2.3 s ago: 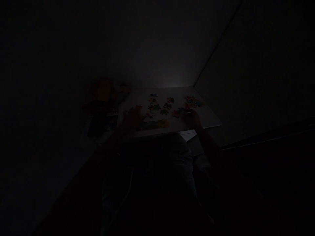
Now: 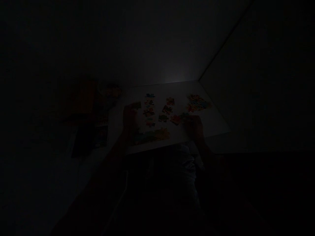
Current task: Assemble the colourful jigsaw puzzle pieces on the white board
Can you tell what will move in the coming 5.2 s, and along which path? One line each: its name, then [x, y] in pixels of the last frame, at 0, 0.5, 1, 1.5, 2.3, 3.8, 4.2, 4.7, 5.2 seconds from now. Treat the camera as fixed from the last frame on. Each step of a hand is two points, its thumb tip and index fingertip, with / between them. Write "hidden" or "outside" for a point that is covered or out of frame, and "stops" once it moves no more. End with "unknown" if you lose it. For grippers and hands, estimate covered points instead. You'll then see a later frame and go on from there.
light blue-green puzzle piece: [185, 117] [184, 114] [175, 108] stops
red-orange corner puzzle piece: [176, 120] [176, 120] [170, 115] [166, 112] stops
orange edge puzzle piece: [131, 116] [131, 116] [131, 116] [131, 116] [131, 116] [131, 116] [132, 115] [148, 116] [169, 130]
left hand: [134, 108]/[135, 104] [134, 144]/[134, 131] [134, 142]/[134, 131] [134, 143]/[134, 131] [135, 142]/[135, 128] [136, 143]/[134, 131] [136, 143]/[133, 132] [138, 144]/[134, 131] [135, 141]/[132, 129]
right hand: [184, 121]/[185, 118] [180, 122]/[181, 115] [171, 118]/[172, 110] [155, 131]/[150, 124] [175, 124]/[172, 117] [174, 125]/[173, 117] [134, 122]/[137, 113] [147, 120]/[150, 112] [170, 133]/[167, 125]

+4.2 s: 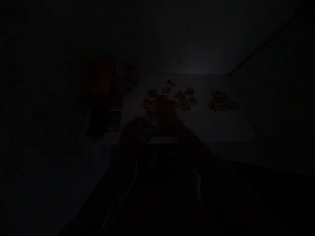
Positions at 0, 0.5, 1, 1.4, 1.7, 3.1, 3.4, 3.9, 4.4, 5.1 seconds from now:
red-orange corner puzzle piece: [185, 105] [185, 105] [185, 105] [185, 105] [185, 105] [186, 105] [187, 110] [198, 130] [195, 132] [191, 128]
orange edge puzzle piece: [147, 104] [164, 107] [184, 127] [184, 130] stops
left hand: [148, 134]/[145, 121] [149, 134]/[147, 121] [146, 131]/[145, 118] [146, 131]/[145, 118] [146, 131]/[145, 118] [146, 129]/[141, 115] [145, 129]/[140, 115] [146, 129]/[140, 114] [145, 129]/[139, 114] [145, 130]/[142, 115]
right hand: [147, 111]/[152, 102] [161, 111]/[166, 103] [184, 129]/[182, 121] [181, 138]/[177, 125] [182, 139]/[178, 125] [182, 110]/[186, 100] [181, 112]/[187, 105] [188, 130]/[190, 120] [185, 135]/[182, 126] [189, 125]/[185, 119]

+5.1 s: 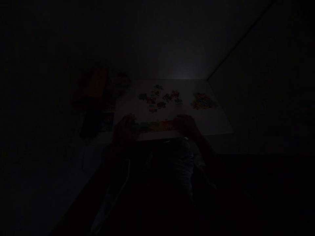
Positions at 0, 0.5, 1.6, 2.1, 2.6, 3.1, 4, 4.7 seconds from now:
red and yellow puzzle piece: [175, 94] [176, 95] hidden [173, 114] stops
right hand: [177, 123]/[173, 118] [173, 97]/[177, 94] unknown

